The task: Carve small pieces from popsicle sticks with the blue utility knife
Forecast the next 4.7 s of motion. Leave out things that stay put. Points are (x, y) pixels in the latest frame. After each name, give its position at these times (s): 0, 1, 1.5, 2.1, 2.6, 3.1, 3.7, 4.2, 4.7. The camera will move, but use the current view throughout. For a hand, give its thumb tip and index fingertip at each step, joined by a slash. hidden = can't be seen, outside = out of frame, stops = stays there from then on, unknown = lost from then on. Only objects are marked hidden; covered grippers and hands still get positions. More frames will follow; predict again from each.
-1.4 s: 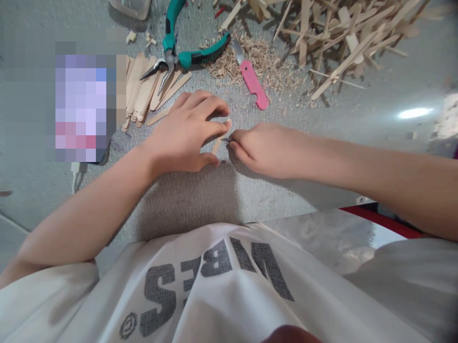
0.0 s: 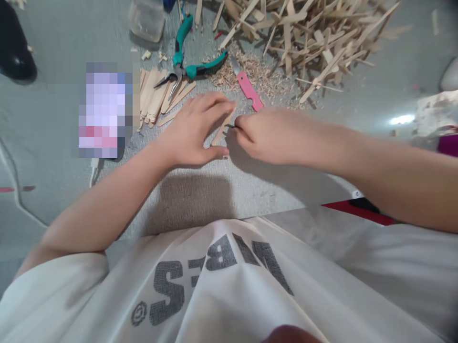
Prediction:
blue utility knife: (232, 126) (248, 149) (251, 154) (252, 155) (252, 158) (249, 153) (250, 153) (251, 157) (253, 163)
notched popsicle stick: (224, 128) (229, 97) (229, 104) (228, 104) (228, 105) (233, 101) (232, 102) (228, 105) (225, 107)
left hand: (225, 154)/(233, 117) (235, 110)/(211, 119) (240, 115)/(212, 125) (238, 116)/(211, 126) (240, 120)/(213, 129) (245, 119)/(213, 128) (240, 118)/(209, 126) (238, 118)/(209, 128) (234, 120)/(210, 132)
right hand: (236, 133)/(246, 147) (222, 116)/(225, 134) (219, 133)/(227, 136) (218, 131)/(230, 135) (219, 132)/(227, 136) (219, 125)/(228, 137) (220, 125)/(230, 138) (217, 129)/(227, 139) (211, 132)/(230, 142)

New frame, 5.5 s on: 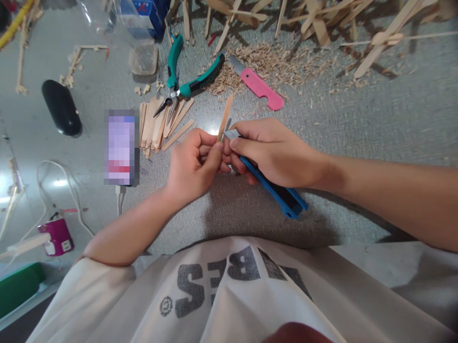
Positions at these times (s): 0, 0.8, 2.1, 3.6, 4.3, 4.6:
blue utility knife: (270, 183) (271, 181) (271, 180) (262, 176) stops
notched popsicle stick: (224, 121) (218, 120) (225, 123) (228, 121) (233, 119) (232, 122)
right hand: (210, 145)/(241, 158) (214, 148)/(230, 155) (217, 147)/(237, 157) (217, 146)/(234, 160) (214, 141)/(235, 156) (215, 142)/(236, 160)

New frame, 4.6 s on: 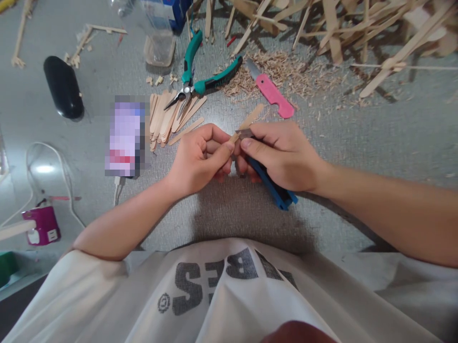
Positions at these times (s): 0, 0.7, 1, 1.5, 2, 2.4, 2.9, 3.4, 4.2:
notched popsicle stick: (245, 124) (243, 131) (239, 134) (243, 120) (249, 122) (248, 124) (242, 121) (242, 119) (253, 138)
left hand: (246, 143)/(224, 151) (246, 148)/(227, 161) (236, 149)/(227, 160) (240, 139)/(224, 145) (246, 144)/(231, 150) (243, 145)/(228, 153) (251, 134)/(226, 148) (247, 136)/(227, 152) (243, 144)/(234, 159)
right hand: (225, 141)/(245, 162) (229, 141)/(247, 171) (232, 142)/(248, 173) (223, 142)/(247, 170) (221, 143)/(245, 169) (224, 138)/(250, 166) (235, 127)/(250, 158) (228, 137)/(247, 161) (228, 139)/(246, 161)

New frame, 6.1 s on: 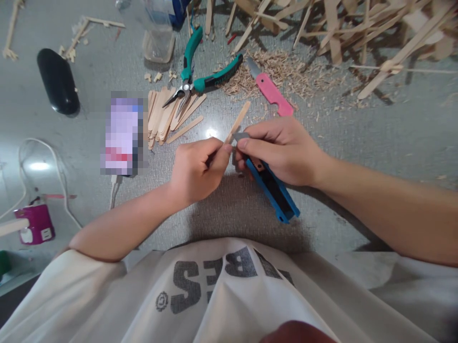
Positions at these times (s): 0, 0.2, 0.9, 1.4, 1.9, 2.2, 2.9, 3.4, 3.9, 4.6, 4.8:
blue utility knife: (269, 182) (266, 181) (247, 168) stops
notched popsicle stick: (237, 124) (236, 121) (223, 121) (222, 102) (203, 90) (181, 85) (173, 81) (173, 90) (173, 92) (233, 136) (235, 146)
teal-handled pliers: (190, 83) (190, 83) (190, 83) (190, 85) (220, 14) (200, 91) (230, 98) (230, 103) (232, 107) (267, 142) (267, 145)
left hand: (228, 146)/(218, 169) (226, 140)/(223, 155) (218, 129)/(218, 140) (212, 120)/(212, 131) (202, 108)/(199, 119) (182, 97)/(183, 121) (170, 97)/(184, 118) (181, 101)/(193, 122) (179, 101)/(196, 122) (216, 119)/(204, 126) (225, 124)/(208, 132)
right hand: (222, 142)/(244, 164) (224, 146)/(244, 165) (232, 130)/(243, 133) (215, 92)/(212, 84) (242, 48)/(242, 37) (232, 102)/(236, 107) (240, 115)/(236, 93) (240, 118)/(235, 97) (242, 121)/(233, 103) (271, 152)/(261, 145) (278, 156)/(262, 147)

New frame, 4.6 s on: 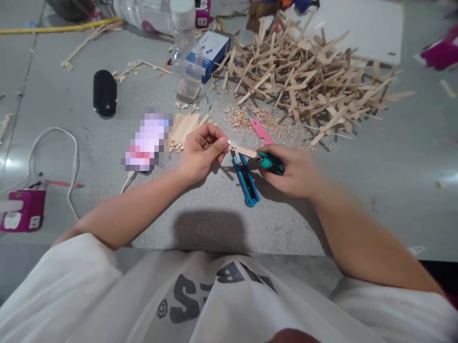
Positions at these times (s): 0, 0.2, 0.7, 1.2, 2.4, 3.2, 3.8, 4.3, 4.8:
notched popsicle stick: (241, 150) (242, 157) (244, 160) (249, 153) (235, 135) (233, 134) (231, 141) (238, 155) (238, 160)
teal-handled pliers: (260, 160) (260, 162) (262, 165) (266, 162) (261, 150) (262, 152) (257, 158) stops
left hand: (236, 135)/(219, 142) (241, 140)/(221, 147) (240, 143)/(221, 144) (243, 144)/(231, 158) (232, 145)/(224, 156) (244, 141)/(229, 153) (245, 147)/(231, 155) (233, 126)/(219, 144) (234, 130)/(222, 146)
right hand: (261, 171)/(254, 164) (265, 175)/(254, 166) (268, 177)/(257, 168) (268, 175)/(261, 172) (273, 155)/(264, 138) (265, 163)/(263, 149) (257, 169)/(254, 158) (258, 171)/(254, 164) (256, 172)/(254, 165)

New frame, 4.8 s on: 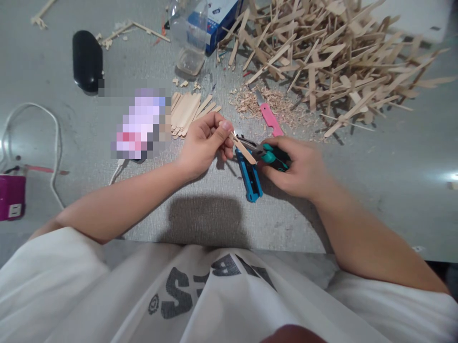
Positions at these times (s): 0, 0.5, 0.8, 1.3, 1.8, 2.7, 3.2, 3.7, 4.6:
notched popsicle stick: (243, 150) (245, 147) (244, 150) (243, 150) (244, 150) (259, 125) (259, 128) (251, 120) (231, 101)
teal-handled pliers: (263, 152) (264, 150) (266, 149) (263, 151) (263, 157) (275, 141) (274, 139) (264, 144) (289, 143)
left hand: (240, 114)/(224, 133) (240, 115)/(223, 134) (244, 115)/(219, 135) (240, 116)/(221, 132) (242, 118)/(220, 139) (242, 114)/(232, 145) (249, 146)/(239, 158) (242, 140)/(239, 150) (225, 122)/(223, 136)
right hand: (260, 164)/(259, 156) (266, 162)/(261, 150) (267, 162)/(263, 150) (266, 166)/(261, 153) (265, 167)/(262, 162) (277, 155)/(274, 144) (273, 151)/(273, 140) (257, 154)/(268, 137) (228, 120)/(229, 123)

